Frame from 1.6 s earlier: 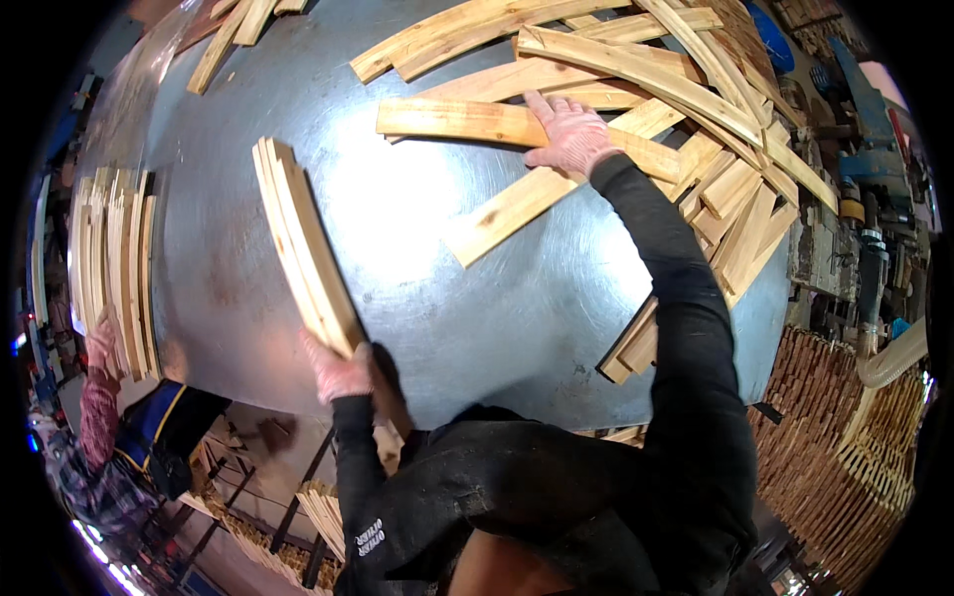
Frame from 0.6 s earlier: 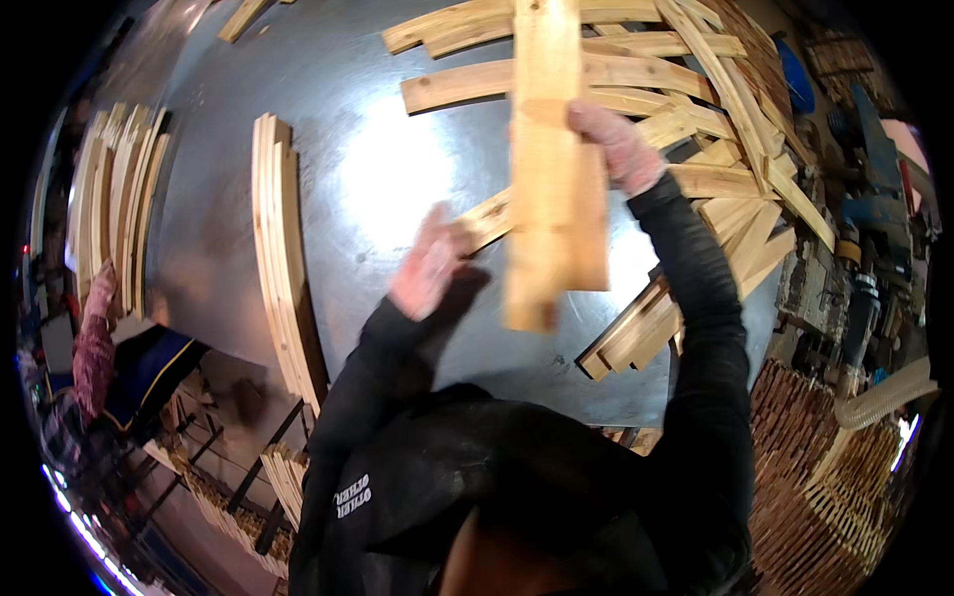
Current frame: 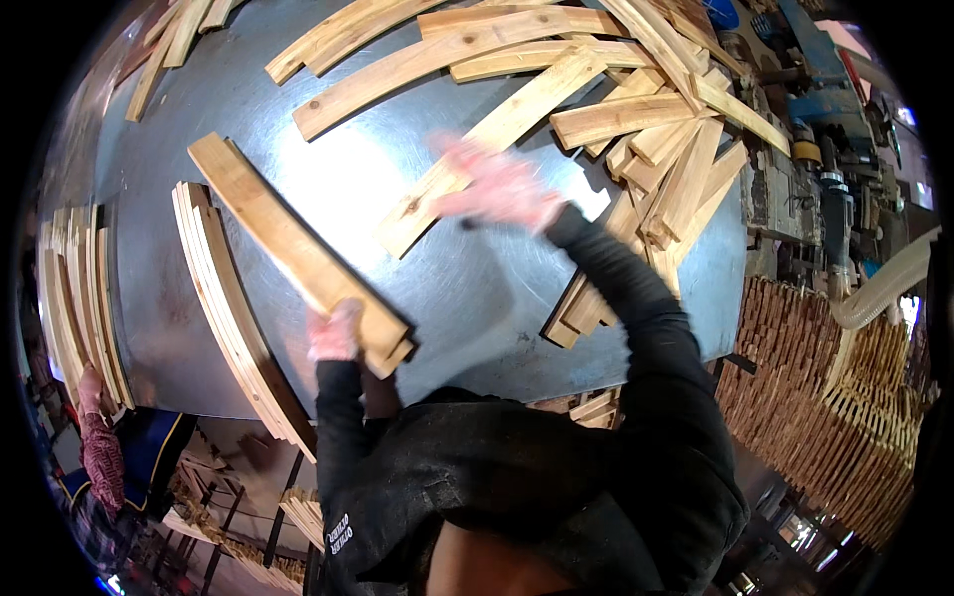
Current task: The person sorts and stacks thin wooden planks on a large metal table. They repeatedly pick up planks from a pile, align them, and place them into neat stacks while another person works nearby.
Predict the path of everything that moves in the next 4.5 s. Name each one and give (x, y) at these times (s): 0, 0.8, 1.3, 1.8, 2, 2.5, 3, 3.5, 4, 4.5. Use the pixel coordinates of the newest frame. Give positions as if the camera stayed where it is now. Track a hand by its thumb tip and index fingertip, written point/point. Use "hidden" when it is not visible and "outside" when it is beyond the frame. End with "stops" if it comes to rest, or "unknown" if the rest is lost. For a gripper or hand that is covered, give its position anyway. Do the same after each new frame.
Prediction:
stack of wooden planks: (231, 313) (231, 313) (231, 313) (226, 264) (230, 274) (221, 268) (233, 299) (229, 272) (210, 208) (210, 208)
pair of wooden planks: (298, 253) (240, 276) (240, 276) hidden hidden hidden hidden hidden hidden hidden
pair of pale planks: (495, 137) (335, 97) (372, 202) (250, 251) hidden hidden hidden hidden hidden hidden
thin wooden plank: hidden (521, 2) (521, 2) (589, 11) outside (368, 46) (320, 174) (255, 239) hidden hidden
long reddish plank: (444, 52) (444, 52) (444, 52) (444, 52) (444, 52) (342, 67) (304, 217) (246, 247) hidden hidden
pair of wide planks: hidden hidden (525, 44) (525, 44) (525, 44) (525, 44) (525, 44) (558, 54) (498, 6) (534, 108)
bunch of long planks: (358, 25) (358, 25) (358, 25) (358, 25) (358, 25) (358, 25) (358, 25) (358, 25) outside (360, 77)
left hand: (352, 303)/(338, 292) (330, 301)/(254, 278) (361, 294)/(330, 268) (296, 367)/(249, 357) (296, 371)/(242, 366) (285, 360)/(232, 349) (355, 260)/(342, 261) (284, 362)/(248, 343) (378, 68)/(343, 21) (356, 151)/(401, 143)
right hand: (454, 213)/(441, 157) (378, 146)/(329, 97) (379, 101)/(378, 87) (563, 65)/(579, 68) (539, 63)/(562, 38) (431, 99)/(437, 83) (388, 256)/(389, 228) (537, 87)/(525, 39) (543, 39)/outside (602, 9)/(551, 9)

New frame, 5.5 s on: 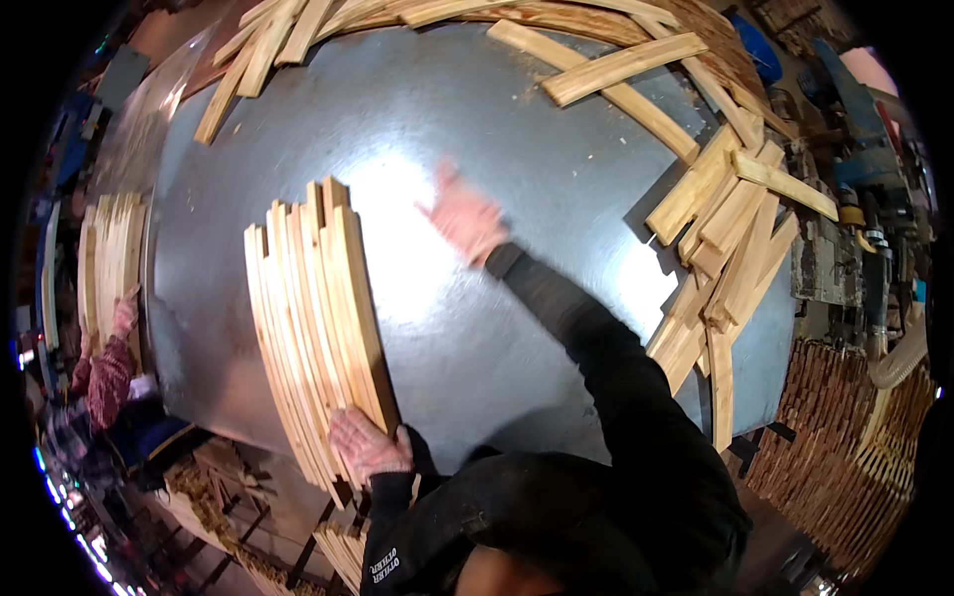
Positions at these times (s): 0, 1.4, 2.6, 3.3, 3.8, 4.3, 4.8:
stack of wooden planks: (316, 335) (160, 308) (160, 308) (160, 308) (160, 308) (160, 308) hidden
flat wooden plank: (623, 67) (450, 236) (308, 358) stops
thin wooden plank: (614, 92) (496, 217) (635, 340) (532, 342) hidden hidden hidden
pair of yellowish planks: (784, 183) (784, 183) (784, 183) (589, 384) (609, 306) (529, 419) (409, 383)
bunch of reddish planks: hidden hidden hidden (757, 285) (734, 256) (690, 324) (677, 368)
left hand: (399, 430)/(343, 409) (443, 345)/(435, 342) (594, 366)/(592, 350) (498, 330)/(504, 310) (587, 317)/(545, 262) (449, 366)/(485, 329) (385, 312)/(416, 299)
right hand: (415, 202)/(455, 168) (499, 295)/(499, 281) (669, 369)/(710, 349) (623, 290)/(667, 267) (689, 235)/(728, 264) (642, 343)/(683, 330) (637, 387)/(682, 371)

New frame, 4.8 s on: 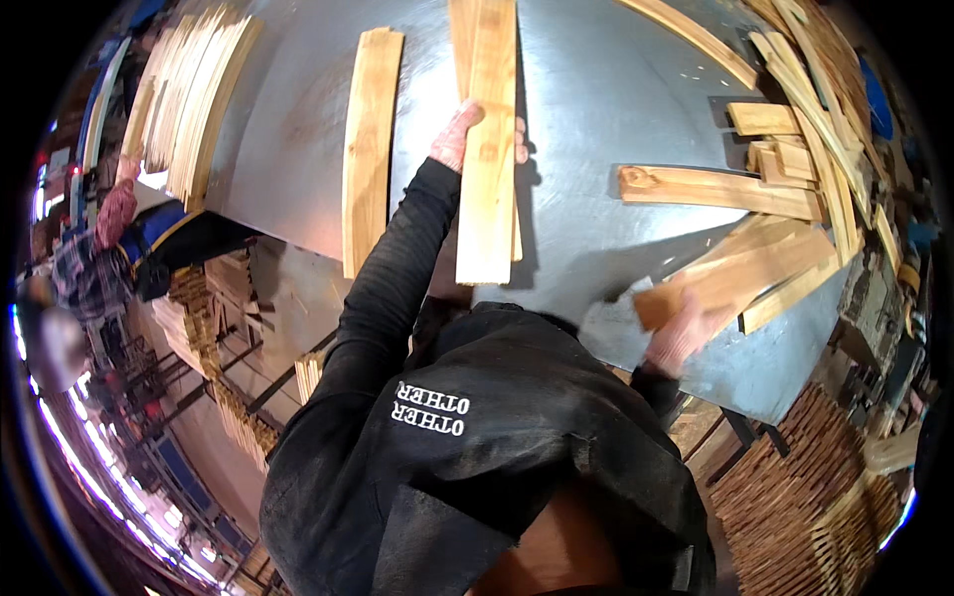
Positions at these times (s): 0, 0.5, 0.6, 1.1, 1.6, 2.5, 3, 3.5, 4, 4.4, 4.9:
pair of yellowish planks: (487, 134) (514, 134) (503, 143) (415, 166) (371, 155) hidden hidden hidden hidden hidden hidden
bunch of reddish planks: (738, 276) (542, 144) (533, 150) (555, 122) (508, 143) (502, 91) (465, 83) (444, 122) (424, 83) (456, 81) (417, 93)
reddish wooden plank: hidden hidden hidden hidden hidden (225, 89) (189, 110) stops
bundle of wooden planks: hidden hidden hidden hidden hidden (368, 145) (368, 145) (400, 157) (374, 125) stops
wide wooden plank: hidden hidden hidden hidden hidden hidden hidden hidden (407, 109) (247, 93) (192, 109)
left hand: (474, 100)/(506, 106) (532, 155)/(512, 157) (511, 155)/(507, 156) (412, 168)/(414, 161) (509, 198)/(502, 169) (236, 153)/(237, 150) (297, 138)/(273, 141) (411, 163)/(385, 152) (376, 172)/(421, 144) (236, 137)/(239, 131) (358, 182)/(325, 159)
right hand: (692, 281)/(733, 299) (509, 244)/(561, 194) (520, 235)/(564, 188) (534, 224)/(589, 169) (503, 227)/(510, 200) (516, 172)/(518, 165) (478, 161)/(485, 154) (479, 144)/(455, 159) (462, 111)/(440, 122) (476, 135)/(481, 140) (429, 166)/(453, 180)

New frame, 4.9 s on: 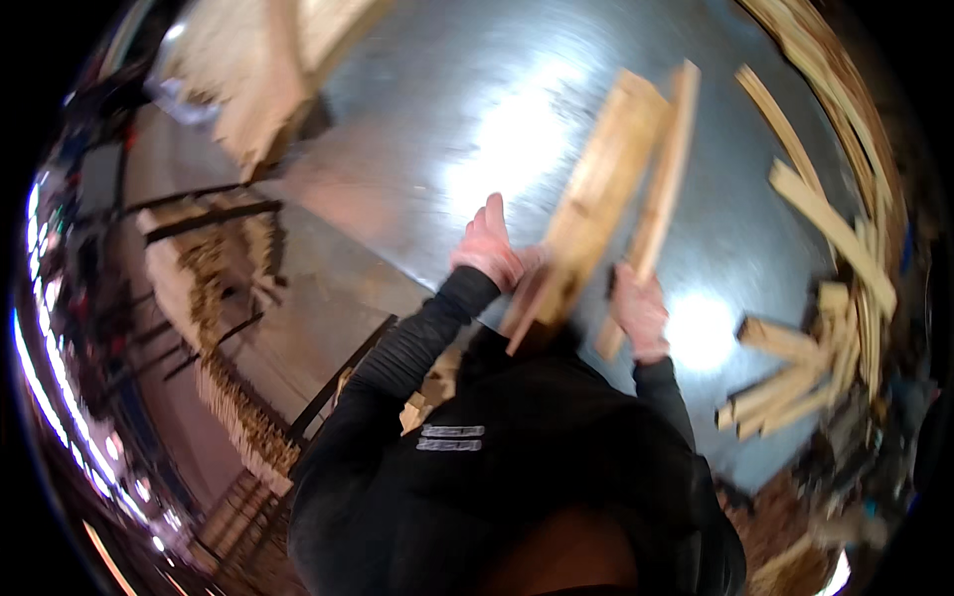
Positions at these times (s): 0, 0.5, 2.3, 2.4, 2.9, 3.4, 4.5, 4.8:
bunch of reddish planks: (659, 206) (595, 157) hidden hidden hidden hidden hidden hidden
bundle of wooden planks: (589, 209) (590, 155) (514, 205) (514, 205) (516, 169) (524, 204) stops
long yellowish plank: (835, 235) (835, 235) (478, 110) (487, 112) (477, 141) stops
narrow wooden plank: (778, 127) (778, 127) (558, 207) (555, 206) (499, 167) hidden hidden hidden
knotty wooden plank: (778, 340) (778, 340) (778, 340) (778, 340) (778, 340) (787, 347) (677, 277) (608, 201)
bunch of pale planks: (765, 386) (765, 386) (765, 386) (765, 386) (765, 386) (765, 386) (746, 365) (710, 283)
left hand: (541, 253)/(488, 197) (536, 247)/(506, 196) (425, 223)/(396, 196) (445, 225)/(410, 195) (479, 283)/(458, 227) (734, 336)/(752, 278) (665, 284)/(645, 269) (562, 251)/(541, 235)
right hand: (624, 270)/(627, 282) (573, 293)/(579, 271) (553, 251)/(585, 228) (546, 249)/(583, 227) (729, 271)/(754, 248) (774, 317)/(787, 347) (739, 401)/(718, 375) (708, 305)/(695, 285)

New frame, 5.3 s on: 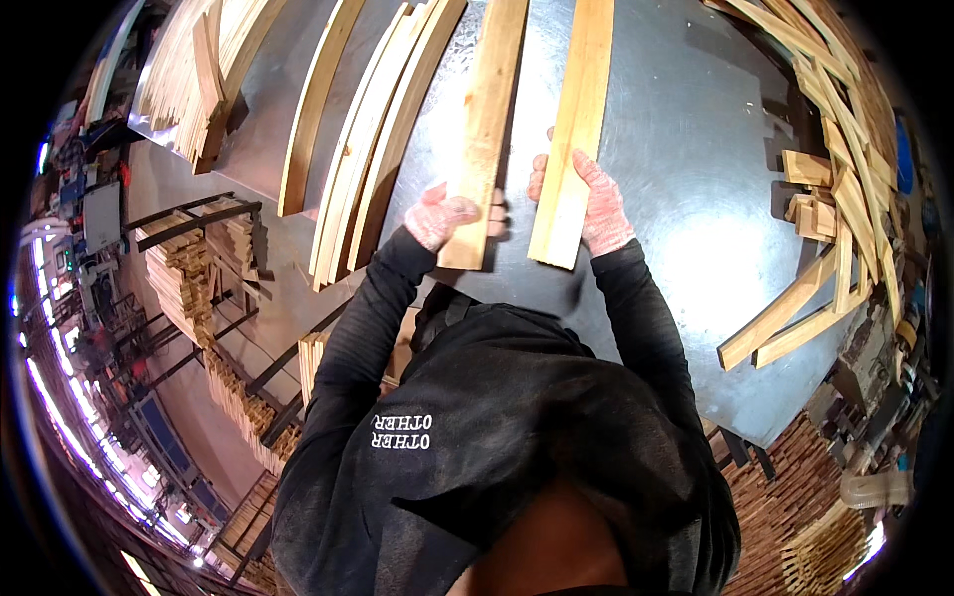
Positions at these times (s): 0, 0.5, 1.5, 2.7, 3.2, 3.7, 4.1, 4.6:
bundle of wooden planks: (376, 134) (394, 124) (403, 135) (390, 132) (390, 132) (390, 132) (390, 132) (411, 90)
long yellowish plank: (313, 101) (313, 101) (313, 101) (313, 101) (332, 84) (332, 83) (309, 78) (295, 100)
bunch of pale planks: (572, 131) (537, 121) hidden hidden hidden hidden hidden hidden
pale wooden plank: (484, 131) (418, 108) (439, 118) hidden hidden hidden hidden hidden
wide reddish plank: hidden hidden hidden (374, 87) outside (341, 79) (311, 78) (312, 91)
left hand: (472, 199)/(490, 187) (387, 204)/(334, 168) (294, 105)/(272, 100) (349, 149)/(347, 140) (320, 139)/(289, 99) (317, 132)/(330, 123) (291, 161)/(269, 145) (367, 207)/(340, 146)
right hand: (577, 151)/(546, 143) (494, 144)/(555, 135) (426, 162)/(460, 134) (443, 108)/(463, 74) outside (314, 143)/(329, 124) (484, 126)/(493, 111) (767, 56)/(791, 53)

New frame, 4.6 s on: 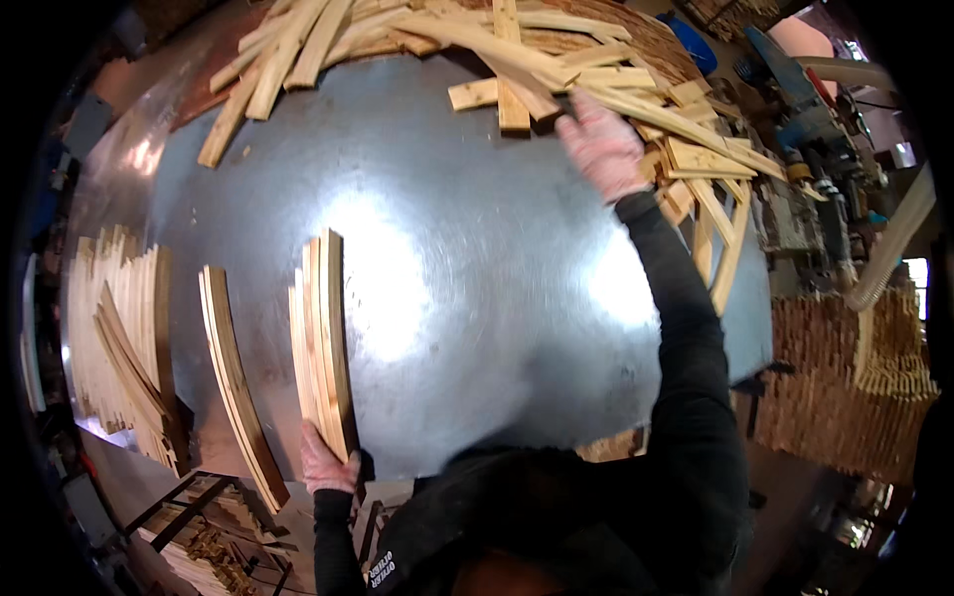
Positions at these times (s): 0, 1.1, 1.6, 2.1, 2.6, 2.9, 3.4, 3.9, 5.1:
bundle of wooden planks: (322, 346) (315, 383) (315, 383) (315, 383) (315, 383) (315, 383) (315, 383) (315, 383) (325, 360)
wide pale plank: (514, 74) (423, 248) (406, 260) (456, 217) (442, 262) (438, 271) (420, 321) (374, 322) (254, 395)
bunch of wide planks: hidden (477, 61) (489, 112) (507, 210) (488, 238) (467, 267) (442, 307) (431, 332) (380, 371)
left hand: (351, 456)/(299, 422) (455, 323)/(438, 302) (432, 299)/(413, 290) (509, 283)/(446, 245) (472, 313)/(456, 297) (474, 312)/(460, 299) (475, 375)/(448, 360) (448, 438)/(419, 428) (341, 423)/(290, 403)
right hand: (559, 129)/(573, 102) (464, 80)/(513, 48) (508, 148)/(527, 142) (532, 291)/(541, 283) (515, 324)/(527, 294) (497, 346)/(496, 307) (490, 407)/(485, 357) (452, 426)/(457, 346) (403, 425)/(393, 410)

